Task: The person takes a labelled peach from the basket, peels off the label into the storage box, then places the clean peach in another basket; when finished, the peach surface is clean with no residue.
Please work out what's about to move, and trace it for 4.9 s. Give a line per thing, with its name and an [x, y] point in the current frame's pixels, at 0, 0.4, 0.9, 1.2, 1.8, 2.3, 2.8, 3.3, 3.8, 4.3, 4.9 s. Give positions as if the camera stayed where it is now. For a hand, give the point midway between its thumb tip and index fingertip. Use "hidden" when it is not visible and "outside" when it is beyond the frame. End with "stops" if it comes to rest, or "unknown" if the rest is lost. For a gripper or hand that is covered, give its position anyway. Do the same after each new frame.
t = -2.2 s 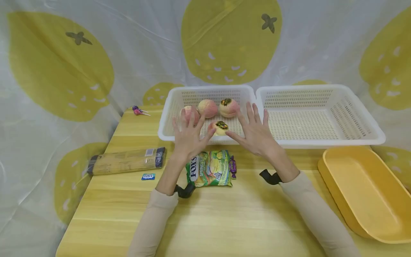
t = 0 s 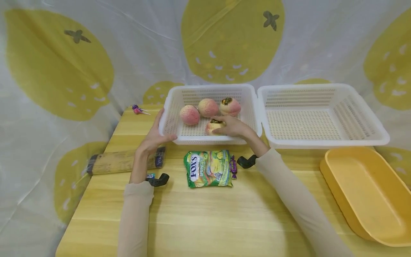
pink and yellow peach: [216, 128] [229, 116] [254, 164] [254, 167] [255, 168] [256, 169] stops
black and gold sticker label: [216, 121] [233, 108] [256, 158] [257, 163] [258, 165] [260, 166] [261, 167] [262, 170] [261, 169] [262, 168] [321, 156]
left hand: [164, 121] [165, 121] [165, 121] [165, 121] [197, 127] [252, 165] [255, 168] stops
right hand: [207, 123] [226, 112] [251, 162] [251, 166] [253, 167] [253, 170] [260, 162] [260, 163] [260, 162] [262, 162] [323, 149]

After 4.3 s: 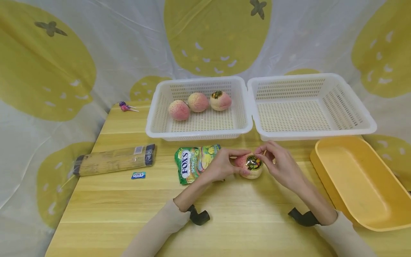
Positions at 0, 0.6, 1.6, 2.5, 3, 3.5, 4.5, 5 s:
pink and yellow peach: [249, 166] [248, 166] [249, 165] [249, 165] [249, 165] [249, 165] [270, 121] [276, 122]
black and gold sticker label: [254, 163] [311, 149] [333, 169] stops
left hand: [246, 163] [246, 163] [245, 162] [245, 162] [245, 162] [247, 162] [266, 117] [275, 118]
right hand: [253, 156] [313, 142] [334, 156] [368, 110] [363, 111] [360, 109] unknown

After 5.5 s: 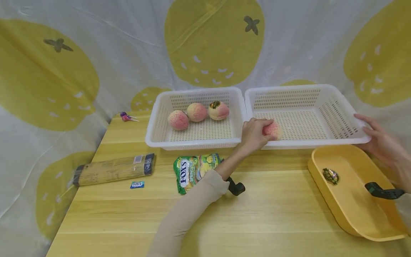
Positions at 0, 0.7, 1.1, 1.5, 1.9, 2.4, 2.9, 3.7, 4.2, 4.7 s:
pink and yellow peach: [270, 132] [267, 130] [263, 124] stops
left hand: [272, 129] [265, 129] [188, 113] [153, 123] [154, 126] stops
right hand: [356, 120] [356, 120] [355, 121] [354, 121] [333, 102] [249, 101] [213, 98] [207, 107] [210, 111] [208, 112]

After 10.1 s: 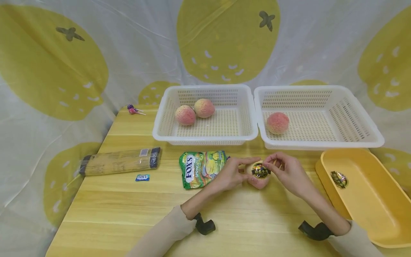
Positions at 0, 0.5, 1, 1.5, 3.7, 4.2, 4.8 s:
pink and yellow peach: [258, 175] [258, 174] [257, 173] [258, 172] [258, 172] [258, 172] [280, 160]
black and gold sticker label: [261, 171] [261, 168] [301, 168] [355, 171] [345, 198] stops
left hand: [254, 170] [254, 168] [252, 167] [253, 167] [253, 166] [253, 166] [273, 152]
right hand: [262, 165] [263, 164] [304, 162] [356, 163] [366, 125] stops

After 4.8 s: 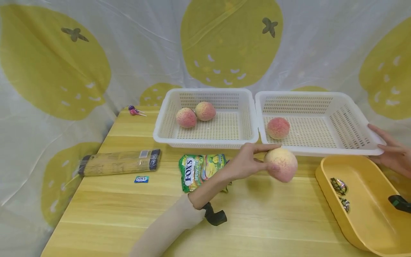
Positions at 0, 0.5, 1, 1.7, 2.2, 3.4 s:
pink and yellow peach: [281, 165] [282, 131] [279, 137] stops
left hand: [274, 156] [279, 125] [279, 133] [181, 120] [163, 124] [162, 125]
right hand: [368, 133] [369, 134] [368, 134] [367, 133] [348, 120] [202, 104]

